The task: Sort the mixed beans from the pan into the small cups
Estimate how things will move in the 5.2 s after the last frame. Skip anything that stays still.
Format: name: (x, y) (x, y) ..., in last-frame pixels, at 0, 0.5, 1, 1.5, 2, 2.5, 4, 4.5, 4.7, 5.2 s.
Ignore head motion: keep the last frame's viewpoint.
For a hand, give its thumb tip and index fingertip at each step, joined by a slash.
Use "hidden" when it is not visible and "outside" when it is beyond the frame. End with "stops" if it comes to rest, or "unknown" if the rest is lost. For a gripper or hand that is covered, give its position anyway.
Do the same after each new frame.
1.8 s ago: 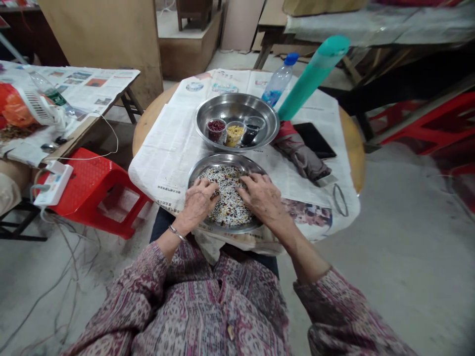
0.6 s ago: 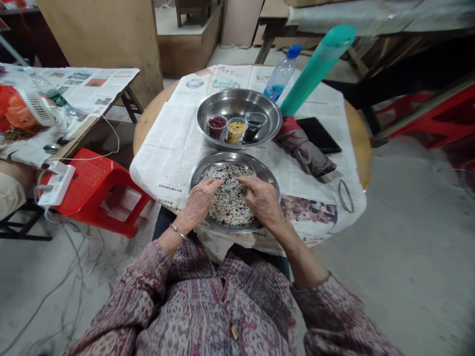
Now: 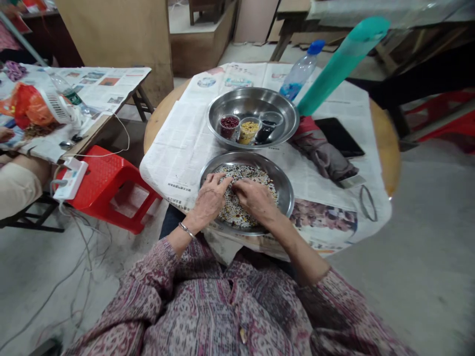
left hand: (219, 189)/(232, 180) (224, 210)/(229, 194) (226, 184)/(240, 176) (233, 197)/(238, 196) (224, 207)/(227, 195) (228, 186)/(235, 185) (219, 193)/(230, 187) stops
right hand: (237, 190)/(229, 190) (239, 210)/(235, 195) (256, 185)/(243, 177) (247, 199)/(238, 195) (249, 211)/(248, 199) (249, 185)/(242, 180) (242, 188)/(238, 184) (230, 210)/(223, 210) (240, 199)/(234, 198) (242, 199)/(234, 200)

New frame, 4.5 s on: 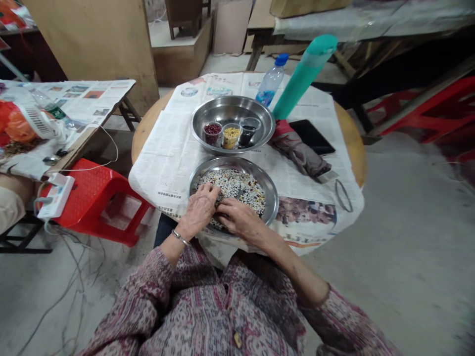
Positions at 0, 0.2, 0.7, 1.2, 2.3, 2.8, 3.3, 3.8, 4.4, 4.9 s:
left hand: (210, 199)/(219, 195) (210, 198)/(219, 194) (210, 199)/(218, 196) (210, 200)/(220, 197) (214, 200)/(221, 199) (214, 200)/(221, 199) (211, 199)/(220, 193) (208, 199)/(221, 188) (219, 192)/(224, 190) (229, 219)/(243, 212)
right hand: (221, 214)/(215, 215) (229, 203)/(224, 202) (231, 203)/(224, 204) (238, 144)/(234, 144) (232, 127)/(228, 128) (230, 130)/(227, 133) (231, 160)/(226, 162) (226, 194)/(220, 196) (234, 200)/(227, 200) (253, 203)/(239, 197)

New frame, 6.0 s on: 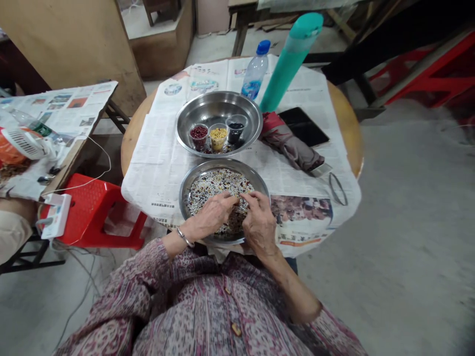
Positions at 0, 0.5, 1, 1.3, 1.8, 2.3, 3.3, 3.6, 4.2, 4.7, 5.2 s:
mixed beans and grains: (220, 198) (221, 198) (222, 197) (222, 198) (222, 207) (221, 198) (222, 203) (222, 203) (222, 198) stops
left hand: (230, 207)/(236, 208) (224, 204)/(230, 205) (220, 225)/(220, 212) (214, 209)/(220, 203) (220, 192)/(220, 177) (213, 221)/(217, 223) (196, 207)/(207, 196) (197, 208)/(209, 197) (198, 208)/(209, 196) (197, 210)/(209, 197) (195, 208)/(203, 190)
right hand: (251, 209)/(239, 194) (251, 208)/(240, 192) (232, 211)/(231, 200) (228, 210)/(221, 203) (227, 186)/(224, 181) (230, 224)/(223, 215) (216, 199)/(210, 199) (225, 200)/(225, 187) (217, 228)/(209, 228) (231, 209)/(234, 198) (203, 210)/(196, 208)

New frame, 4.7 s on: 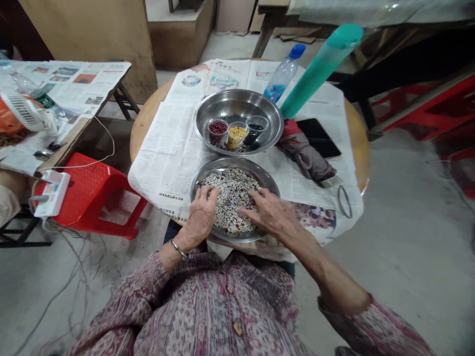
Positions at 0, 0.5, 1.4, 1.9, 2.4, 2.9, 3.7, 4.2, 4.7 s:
left hand: (207, 205)/(222, 193) (206, 202)/(217, 185) (205, 202)/(219, 184) (221, 196)/(225, 176) (224, 199)/(230, 198) (216, 219)/(218, 226) (224, 205)/(229, 197) (221, 208)/(229, 200) (212, 218)/(214, 223)
right hand: (241, 207)/(244, 197) (212, 205)/(205, 202) (222, 196)/(214, 194) (241, 191)/(234, 181) (235, 202)/(230, 204) (234, 227)/(231, 231) (237, 206)/(231, 197) (234, 211)/(229, 210) (235, 225)/(229, 228)

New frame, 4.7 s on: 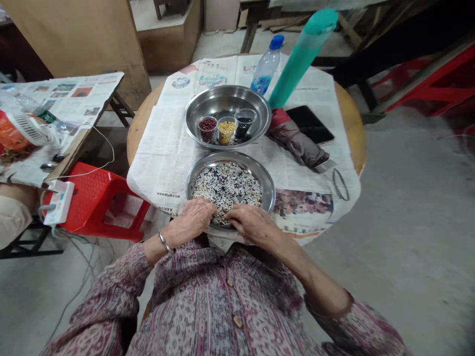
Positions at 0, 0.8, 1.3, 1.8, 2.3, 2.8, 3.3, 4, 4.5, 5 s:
left hand: (208, 213)/(210, 218) (225, 188)/(231, 183) (235, 211)/(243, 215) (225, 178)/(234, 180) (230, 206)/(238, 202) (241, 177)/(247, 175) (223, 196)/(220, 184) (230, 187)/(234, 187) (210, 208)/(213, 193) (240, 195)/(251, 181)
right hand: (232, 218)/(227, 221) (237, 188)/(230, 184) (256, 198)/(241, 186) (260, 195)/(247, 181) (262, 195)/(250, 182) stops

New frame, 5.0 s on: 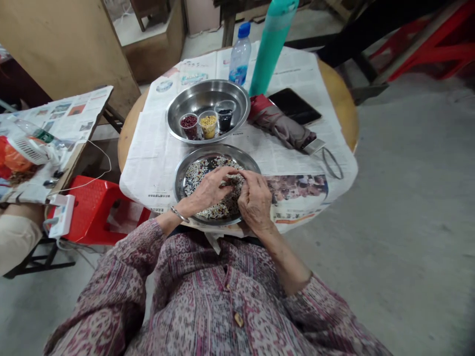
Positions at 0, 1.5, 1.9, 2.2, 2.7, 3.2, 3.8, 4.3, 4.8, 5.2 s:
left hand: (228, 188)/(237, 173) (211, 185)/(210, 173) (217, 209)/(224, 199) (208, 185)/(217, 186) (228, 204)/(233, 201) (197, 188)/(203, 190) (192, 192)/(199, 199) (196, 189)/(200, 187) (186, 193)/(192, 190) (192, 194)/(199, 197)
right hand: (246, 183)/(236, 171) (247, 184)/(237, 171) (246, 183)/(237, 172) (246, 183)/(236, 172) (248, 183)/(237, 171) (227, 195)/(221, 187) (219, 183)/(214, 185) (210, 198)/(203, 198) (195, 200)/(190, 197) (219, 181)/(217, 175)

